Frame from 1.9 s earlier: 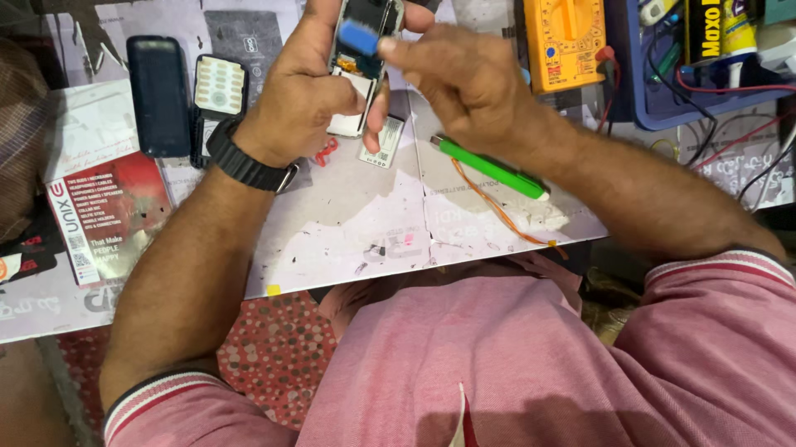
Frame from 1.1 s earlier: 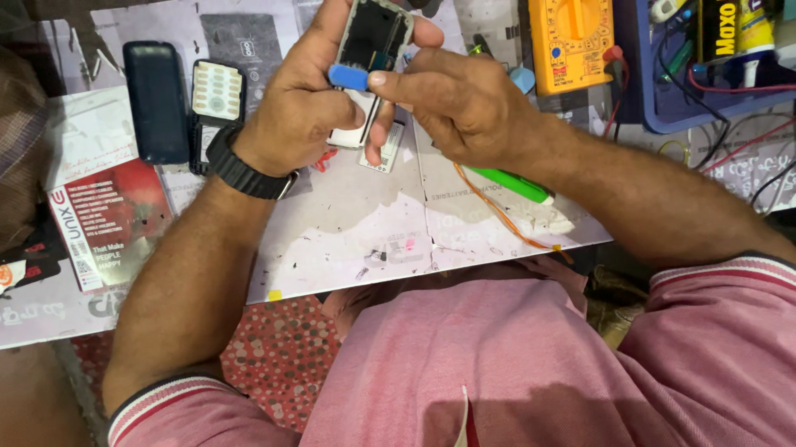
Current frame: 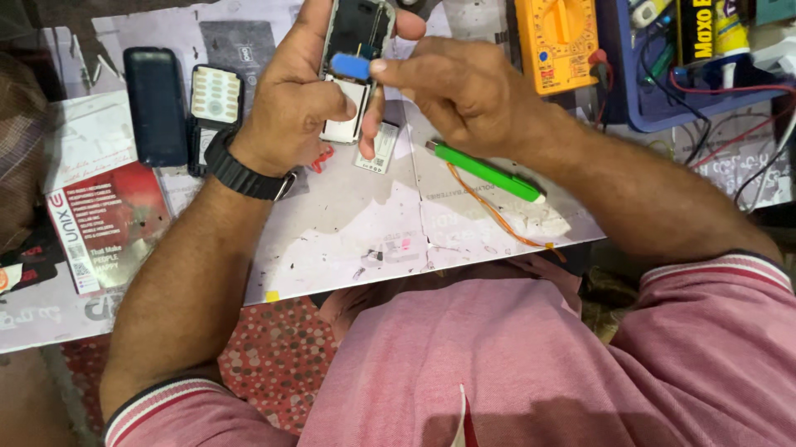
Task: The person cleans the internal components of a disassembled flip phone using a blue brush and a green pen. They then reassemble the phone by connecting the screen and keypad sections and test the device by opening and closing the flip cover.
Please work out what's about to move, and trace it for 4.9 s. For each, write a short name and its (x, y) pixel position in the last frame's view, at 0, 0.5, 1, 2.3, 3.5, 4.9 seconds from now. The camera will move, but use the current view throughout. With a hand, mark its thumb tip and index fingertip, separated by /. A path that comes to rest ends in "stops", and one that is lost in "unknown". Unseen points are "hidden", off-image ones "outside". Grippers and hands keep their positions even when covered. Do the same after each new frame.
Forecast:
disassembled phone body: (353, 67) (354, 67) (361, 74) (356, 96) (350, 103) (356, 106)
blue cleaning brush: (351, 66) (349, 64) (354, 67) (363, 86) (348, 102) (348, 105)
left hand: (340, 110)/outside (342, 109)/outside (346, 114)/(382, 3) (339, 142)/(369, 17) (338, 151)/(360, 13) (349, 150)/(369, 14)
right hand: (406, 86)/(381, 72) (408, 82)/(387, 66) (404, 85)/(388, 71) (420, 98)/(387, 86) (404, 113)/(376, 103) (411, 110)/(375, 104)

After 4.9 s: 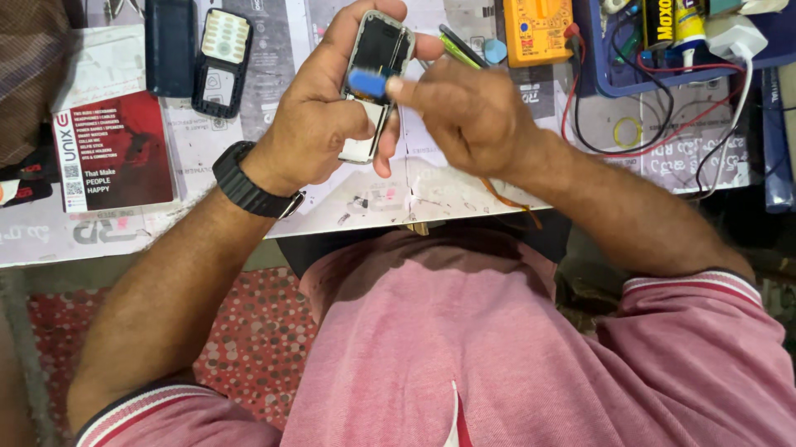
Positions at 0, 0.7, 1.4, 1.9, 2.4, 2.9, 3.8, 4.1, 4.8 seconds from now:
disassembled phone body: (374, 87) (371, 83) (369, 88) (366, 83) (367, 84) (369, 91) (368, 87) (370, 86) (363, 72)
blue cleaning brush: (368, 83) (367, 69) (367, 78) (370, 81) (374, 86) (362, 89) (357, 91) (359, 92) (385, 64)
left hand: (363, 128)/(394, 5) (361, 128)/(391, 9) (356, 131)/(388, 10) (351, 129)/(385, 9) (350, 130)/(384, 13) (353, 132)/(387, 20) (353, 125)/(385, 18) (357, 122)/(388, 21) (345, 112)/(377, 1)
right hand: (424, 97)/(396, 81) (422, 103)/(392, 84) (415, 99)/(394, 76) (421, 97)/(396, 77) (431, 102)/(400, 84) (419, 108)/(386, 85) (410, 113)/(383, 90) (413, 116)/(385, 94) (423, 89)/(412, 66)

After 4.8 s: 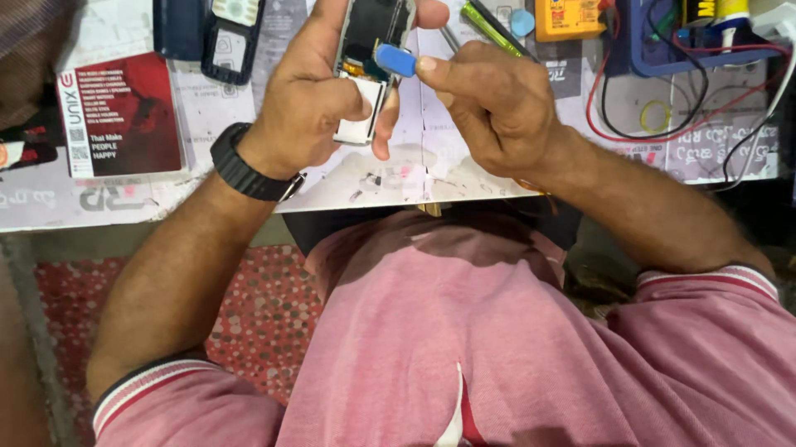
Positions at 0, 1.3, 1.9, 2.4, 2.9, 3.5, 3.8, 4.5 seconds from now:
blue cleaning brush: (396, 60) (372, 41) (362, 66) (360, 77) (364, 71) (369, 49) (364, 60) (364, 71)
left hand: (352, 110)/outside (356, 117)/outside (359, 120)/outside (357, 116)/(396, 3) (364, 113)/(400, 8) (359, 117)/outside (356, 111)/(389, 2) (358, 109)/(394, 7)
right hand: (437, 85)/(426, 64) (431, 71)/(403, 51) (420, 80)/(387, 64) (414, 100)/(397, 86) (415, 87)/(394, 73) (415, 76)/(397, 52) (417, 81)/(391, 60) (415, 93)/(394, 72)

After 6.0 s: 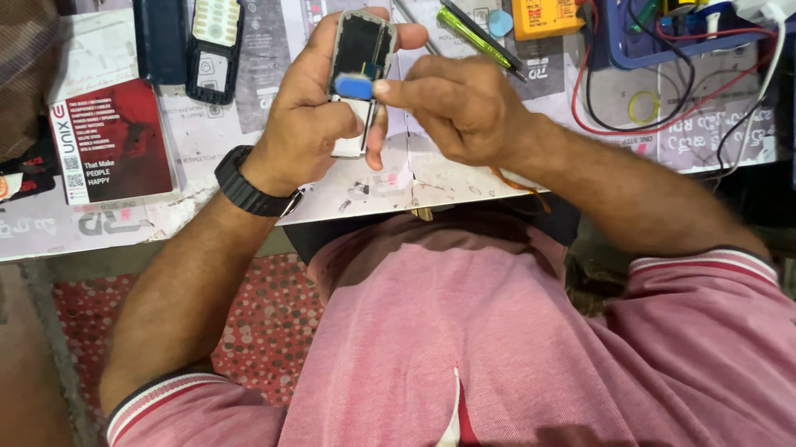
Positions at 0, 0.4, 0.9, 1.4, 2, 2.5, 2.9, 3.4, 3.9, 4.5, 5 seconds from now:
disassembled phone body: (359, 84) (361, 86) (350, 90) (355, 89) (361, 87) (363, 91) (325, 88) (343, 122) (344, 127) (355, 107) (357, 104)
blue cleaning brush: (354, 87) (348, 89) (421, 4) outside outside (459, 19) (460, 37) (461, 58) stops
green pen-style utility knife: hidden hidden (469, 69) (469, 69) (469, 69) (469, 69) (469, 69) (478, 136) (456, 185) (426, 123) (424, 125)
left hand: (349, 126)/(375, 20) (352, 126)/(381, 26) (333, 138)/(372, 15) (340, 145)/(377, 22) (346, 141)/(384, 14) (348, 143)/(382, 26) (319, 140)/(348, 20) (328, 165)/(367, 54) (334, 168)/(370, 60) (337, 151)/(385, 39) (345, 143)/(387, 41)
right hand: (410, 98)/(383, 87) (404, 98)/(380, 84) (457, 37)/(452, 13) (469, 13)/(466, 0) (463, 9)/(462, 0) outside unknown

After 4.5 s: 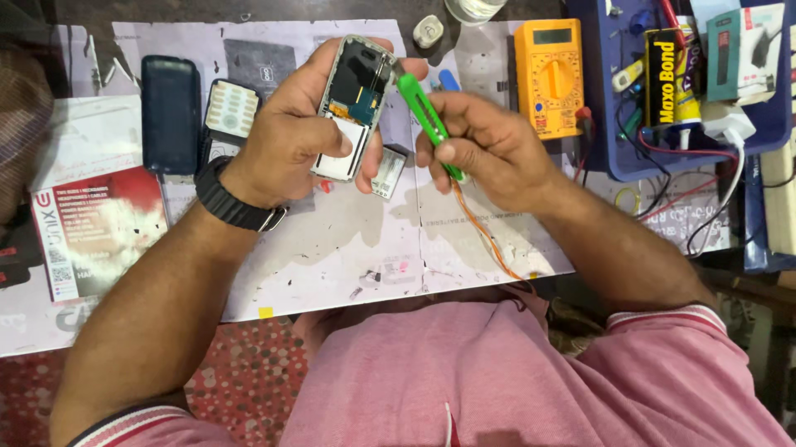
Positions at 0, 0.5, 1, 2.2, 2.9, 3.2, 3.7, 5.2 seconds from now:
disassembled phone body: (353, 109) (354, 108) (374, 123) (376, 115) (372, 115) stops
green pen-style utility knife: (430, 124) (436, 122) (437, 124) (419, 84) (418, 88) (414, 85) (413, 85) (421, 85)
left hand: (333, 150)/(385, 49) (340, 144)/(385, 53) (369, 151)/(399, 74) (363, 154)/(392, 60) (364, 150)/(385, 61) stops
right hand: (444, 149)/(421, 111) (460, 178)/(443, 124) (442, 157)/(432, 136) (448, 139)/(441, 109) (439, 140)/(432, 114) (435, 138)/(429, 112) stops

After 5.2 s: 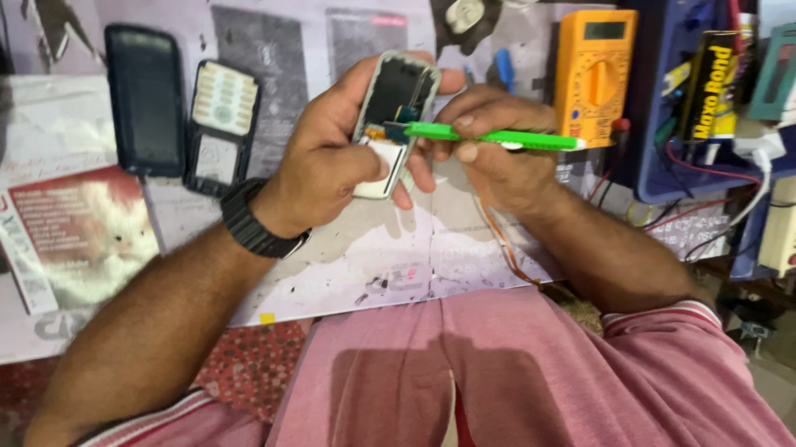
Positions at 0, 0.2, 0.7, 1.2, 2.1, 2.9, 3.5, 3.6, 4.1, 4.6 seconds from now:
green pen-style utility knife: (493, 137) (490, 134) (492, 136) (490, 137) (471, 141) (487, 142) (481, 134) stops
left hand: (380, 166)/(423, 57) (374, 168)/(424, 57) (380, 169)/(419, 44) (378, 170)/(410, 34) (379, 171)/(402, 28) (381, 167)/(408, 38) stops
right hand: (467, 154)/(465, 128) (463, 152)/(458, 128) (459, 157)/(452, 133) (477, 155)/(457, 127) (455, 158)/(453, 136) (473, 154)/(477, 127) (475, 152)/(482, 122) (473, 153)/(481, 121) stops

